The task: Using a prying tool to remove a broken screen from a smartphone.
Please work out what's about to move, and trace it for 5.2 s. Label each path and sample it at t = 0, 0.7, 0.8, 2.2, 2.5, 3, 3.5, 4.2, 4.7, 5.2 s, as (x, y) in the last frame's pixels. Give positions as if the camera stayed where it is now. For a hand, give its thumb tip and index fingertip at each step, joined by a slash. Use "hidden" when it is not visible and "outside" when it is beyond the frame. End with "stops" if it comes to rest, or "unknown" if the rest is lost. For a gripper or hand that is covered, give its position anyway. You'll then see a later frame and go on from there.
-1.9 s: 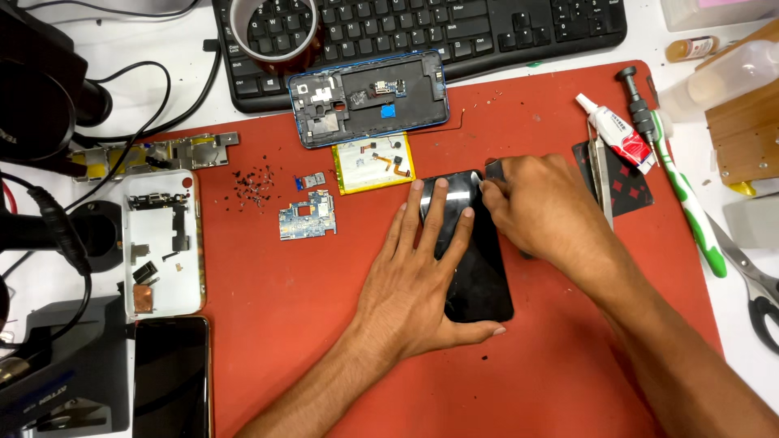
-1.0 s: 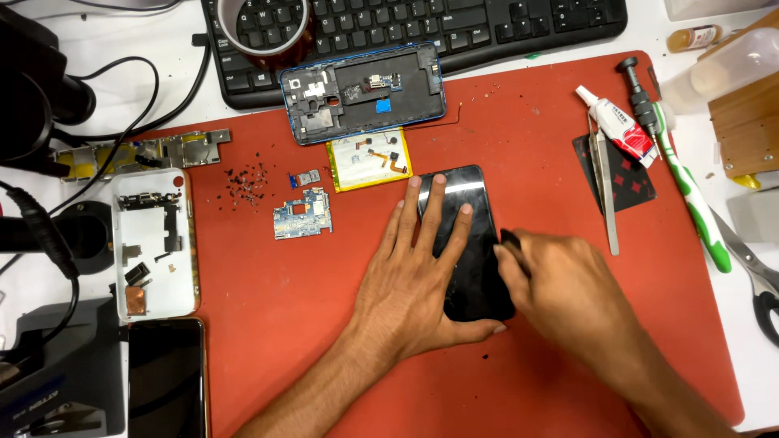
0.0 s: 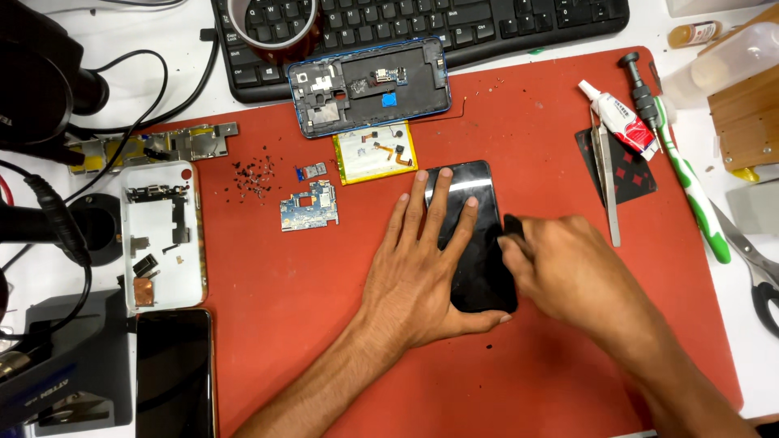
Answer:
flat metal prying tool: (523, 253) (519, 232) (515, 202) (489, 269) (537, 199) (569, 176) (571, 178) (568, 183) stops
tiny black phone part: (489, 347) (489, 347) (489, 347) (489, 347) (489, 347) (489, 347) (489, 347) (489, 347) (476, 329) (581, 332)
left hand: (505, 319)/(474, 199) (503, 319)/(474, 199) (505, 318)/(475, 199) (443, 237)/(434, 256) (405, 208)/(409, 222) (392, 200)/(380, 215) (463, 363)/(463, 315) (437, 365)/(432, 351) (438, 324)/(445, 330) (500, 324)/(511, 336)
right hand: (509, 241)/(542, 266) (502, 213)/(537, 242) (495, 174)/(525, 200) (456, 265)/(452, 261) (511, 197)/(518, 175) (544, 186)/(561, 143) (544, 190)/(558, 144) (544, 194)/(557, 150) (543, 193)/(555, 150) (539, 195)/(544, 146)

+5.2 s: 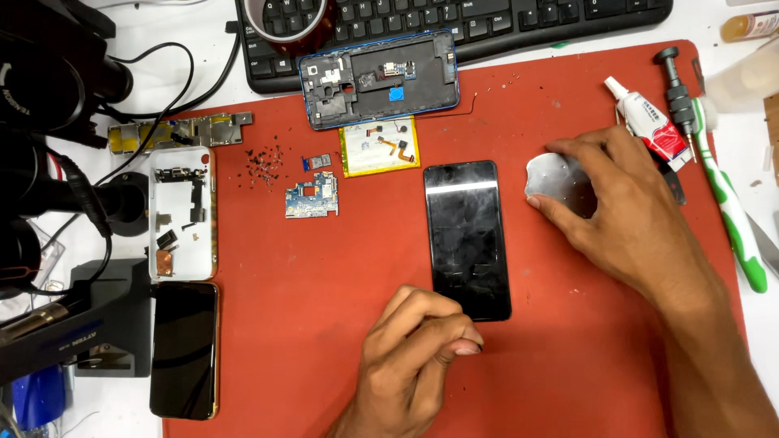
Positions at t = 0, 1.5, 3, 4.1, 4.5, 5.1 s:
cracked black phone screen: (467, 241) (467, 241) (467, 241) (469, 247) (448, 236) (448, 256)
translucent plastic squeeze bottle: (746, 78) (746, 78) (746, 78) (746, 78) (746, 78) outside
tiny black phone part: (481, 347) (461, 289) (383, 134) hidden hidden hidden
left hand: (459, 328)/(474, 341) (436, 290)/(448, 290) (409, 221)/(404, 232) (489, 268)/(458, 181) (407, 191)/(399, 191) (430, 306)/(387, 213)
right hand: (539, 199)/(550, 147) (465, 286)/(463, 283) (385, 141)/(385, 141) (540, 200)/(554, 150) (750, 82)/outside (734, 65)/outside

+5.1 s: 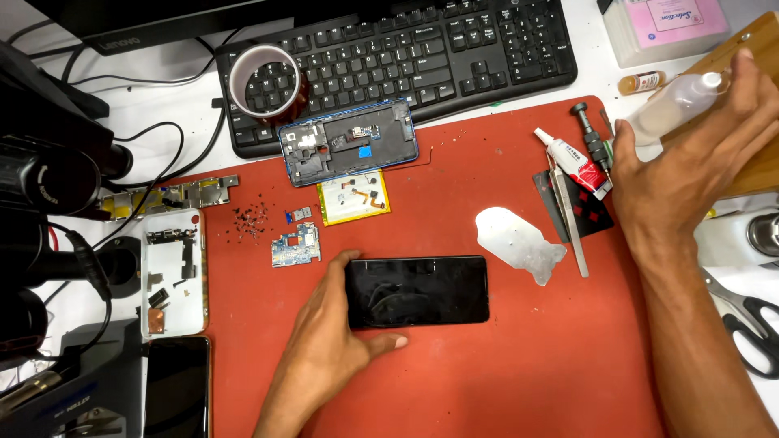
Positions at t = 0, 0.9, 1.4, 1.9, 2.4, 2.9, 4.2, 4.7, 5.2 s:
cracked black phone screen: (417, 292) (421, 293) (421, 293) (421, 293) (408, 274) (404, 273) stops
translucent plastic squeeze bottle: (673, 107) (467, 218) (484, 241) (533, 230) (528, 240) (529, 255) (535, 272) stops
left hand: (406, 339)/(362, 257) (450, 234)/(448, 191) (491, 197)/(492, 195) (480, 268)/(457, 188) (458, 300)/(434, 223) (457, 295)/(438, 239) (456, 291)/(434, 247) stops
right hand: (620, 122)/(741, 58) (454, 237)/(463, 186) (458, 245)/(473, 231) (514, 257)/(513, 205) (508, 271)/(501, 220) (499, 278)/(493, 248) (507, 306)/(492, 271) (509, 307)/(492, 275) (511, 309)/(494, 279)

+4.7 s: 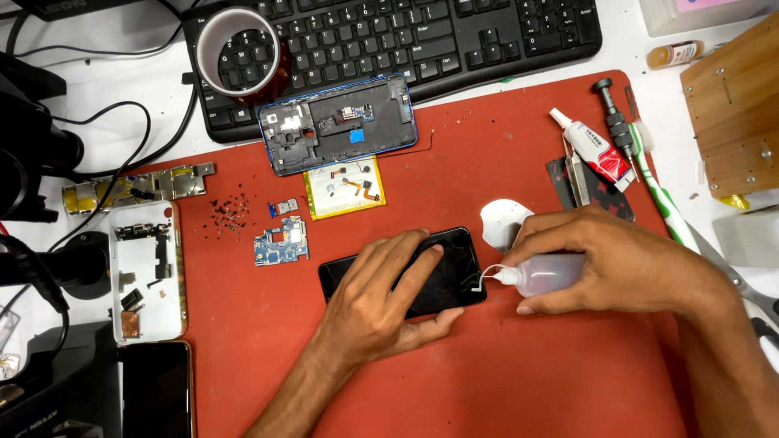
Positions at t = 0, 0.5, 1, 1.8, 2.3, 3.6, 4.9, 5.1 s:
cracked black phone screen: (403, 276) (402, 276) (404, 286) (414, 289) stops
translucent plastic squeeze bottle: (549, 274) (550, 276) (546, 231) (533, 231) (539, 233) (538, 239) (729, 97) (727, 99)
left hand: (462, 301)/(436, 251) (462, 301)/(436, 251) (463, 310)/(450, 259) (544, 250)/(530, 211) (517, 178)/(525, 178) (514, 181)/(521, 197) (468, 208)/(468, 200) (438, 229)/(438, 225)
right hand: (521, 314)/(502, 277) (522, 316)/(504, 281) (514, 257)/(510, 214) (512, 244)/(516, 201) (513, 253)/(526, 199) (515, 255)/(524, 205) (710, 81)/outside (697, 83)/outside

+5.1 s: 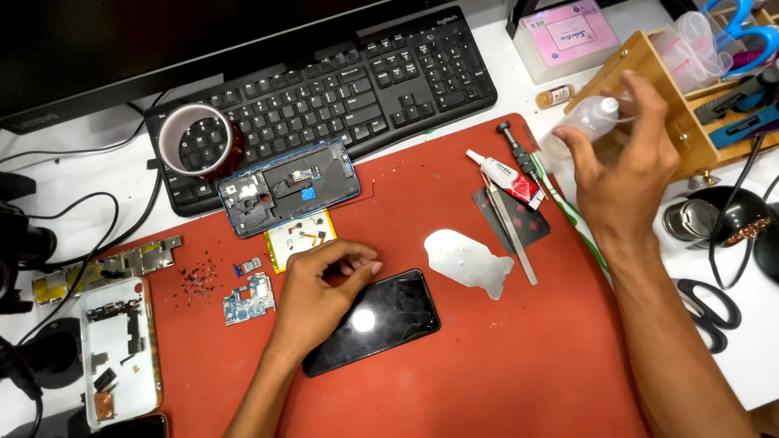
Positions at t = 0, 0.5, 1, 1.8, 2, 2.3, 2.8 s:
flat metal prying tool: (466, 262) (466, 262) (462, 258) (454, 258) (449, 271) (444, 273) (440, 272)
left hand: (378, 265)/(377, 262) (392, 303)/(375, 272) (419, 342)/(389, 281) (423, 336)/(385, 274) stops
right hand: (551, 123)/(625, 77) (538, 140)/(606, 99) (452, 283)/(468, 230) (436, 260)/(449, 257) (425, 265)/(432, 278) (419, 266)/(425, 275) (416, 264)/(426, 276)

